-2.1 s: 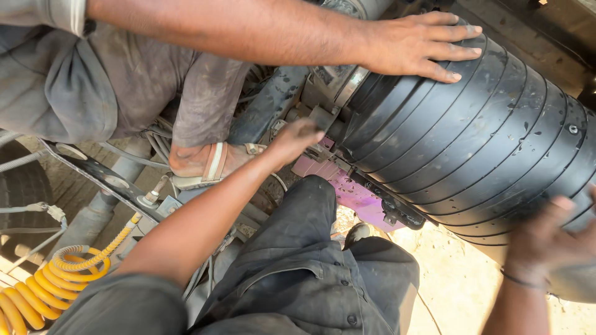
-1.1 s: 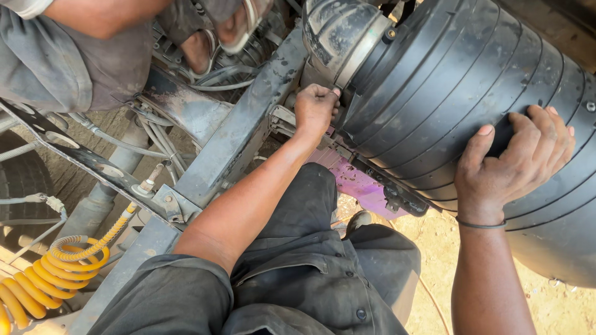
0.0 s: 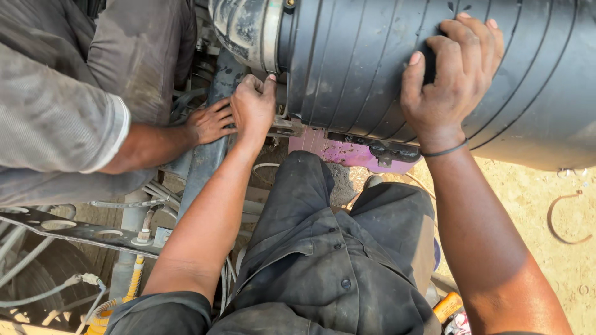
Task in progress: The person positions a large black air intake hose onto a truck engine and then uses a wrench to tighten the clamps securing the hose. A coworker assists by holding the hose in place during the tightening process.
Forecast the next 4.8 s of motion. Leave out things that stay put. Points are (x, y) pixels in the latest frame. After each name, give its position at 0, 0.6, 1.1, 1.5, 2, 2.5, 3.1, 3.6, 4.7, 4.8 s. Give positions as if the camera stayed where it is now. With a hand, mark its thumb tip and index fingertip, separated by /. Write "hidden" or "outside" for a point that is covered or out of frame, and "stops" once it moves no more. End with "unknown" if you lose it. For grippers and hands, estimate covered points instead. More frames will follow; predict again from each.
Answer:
left hand: (271, 78)/(261, 95) (275, 78)/(266, 86) (275, 160)/(270, 161) (389, 196)/(379, 188) (373, 263)/(365, 246) (362, 274)/(348, 251) (372, 239)/(365, 234) (373, 207)/(365, 207) (426, 232)/(415, 223) (461, 269)/(459, 257)
right hand: (418, 58)/(429, 44) (413, 58)/(421, 45) (496, 299)/(505, 294) outside outside outside outside outside outside outside

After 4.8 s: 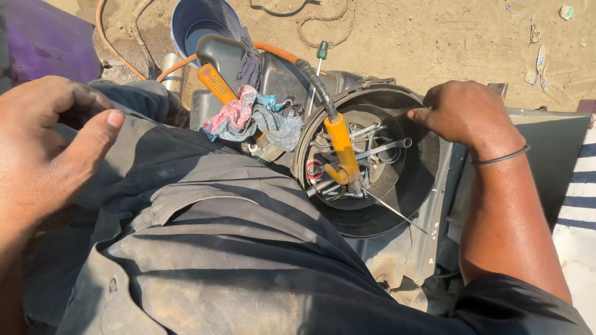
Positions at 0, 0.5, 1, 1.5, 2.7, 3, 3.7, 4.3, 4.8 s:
left hand: (116, 120)/(99, 118) (132, 137)/(116, 127) (101, 147)/(86, 144) (123, 150)/(111, 143) (122, 160)/(115, 156) (123, 159)/(115, 155) (126, 168)/(118, 166) (125, 166)/(118, 165) (132, 167)/(125, 166)
right hand: (407, 118)/(423, 116) (363, 186)/(367, 183) (363, 158)/(360, 152) (380, 154)/(376, 152) (359, 169)/(354, 165) (364, 139)/(365, 141) (367, 141)/(367, 138) (369, 147)/(378, 138) (392, 132)/(393, 131)

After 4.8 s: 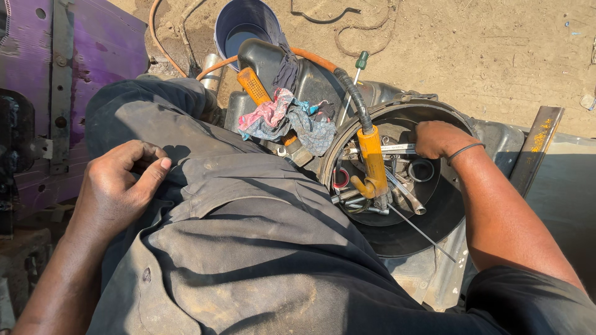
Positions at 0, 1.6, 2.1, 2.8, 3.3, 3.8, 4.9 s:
silver ring wrench: (391, 149) hidden hidden hidden (126, 65) (79, 176) (111, 101)
left hand: (167, 161)/(161, 159) (184, 152)/(174, 151) (166, 140)/(161, 141) (98, 223)/(97, 229) outside (137, 334)/outside outside
right hand: (426, 148)/(428, 147) (343, 99)/(360, 97) unknown

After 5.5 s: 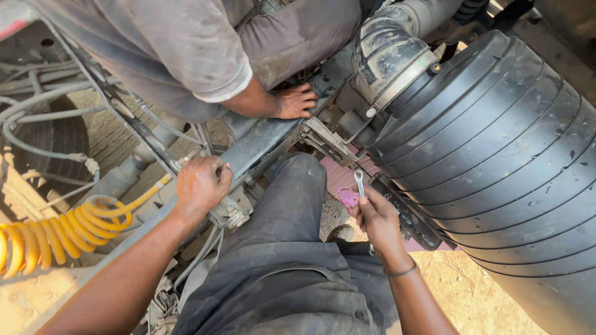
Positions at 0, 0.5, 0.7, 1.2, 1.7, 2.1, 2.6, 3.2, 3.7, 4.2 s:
silver ring wrench: (364, 205) (355, 142) (354, 143) (351, 153) (348, 158) (348, 151) (326, 126) (356, 159) (358, 158) (342, 144)
left hand: (228, 166)/(218, 172) (230, 173)/(224, 174) (287, 156)/(290, 150) (357, 124)/(358, 118) (363, 127)/(368, 120) (362, 131)/(366, 123) (358, 129)/(364, 118) (361, 128)/(365, 115) (368, 124)/(370, 115) (366, 125)/(371, 117)
right hand: (362, 198)/(353, 190) (352, 146)/(348, 138) (351, 147)/(347, 140) (347, 164)/(341, 160) (342, 170)/(334, 168) (336, 162)/(329, 159) (305, 117)/(300, 108) (352, 179)/(346, 175) (353, 178)/(346, 174) (312, 145)/(306, 143)

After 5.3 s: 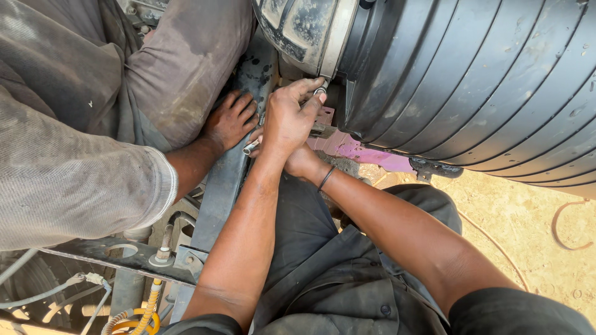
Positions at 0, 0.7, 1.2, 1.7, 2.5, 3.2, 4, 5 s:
silver ring wrench: (283, 122) (320, 136) (325, 133) (287, 123) (326, 136) (341, 144) (294, 128) (295, 127)
right hand: (260, 146)/(252, 140) (307, 156)/(302, 159) (319, 159)/(312, 159) (261, 145)/(257, 143) (319, 161)/(311, 164) (343, 170)/(334, 170) (272, 152)/(265, 150) (274, 156)/(266, 151)

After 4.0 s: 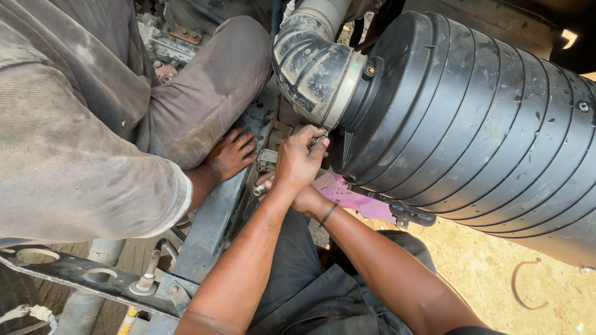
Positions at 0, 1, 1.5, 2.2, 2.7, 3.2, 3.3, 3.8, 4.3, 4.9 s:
silver ring wrench: (290, 167) (291, 167) (311, 177) (292, 170) (327, 182) (287, 168) (286, 168) (336, 184) (305, 177) (334, 183)
right hand: (267, 187)/(260, 185) (267, 191)/(260, 185) (298, 199)/(294, 202) (272, 185)/(262, 186) (322, 207)/(315, 209) (268, 197)/(260, 188) (263, 192)/(256, 186) (340, 213)/(335, 216) (276, 195)/(269, 194) (336, 209)/(330, 211)

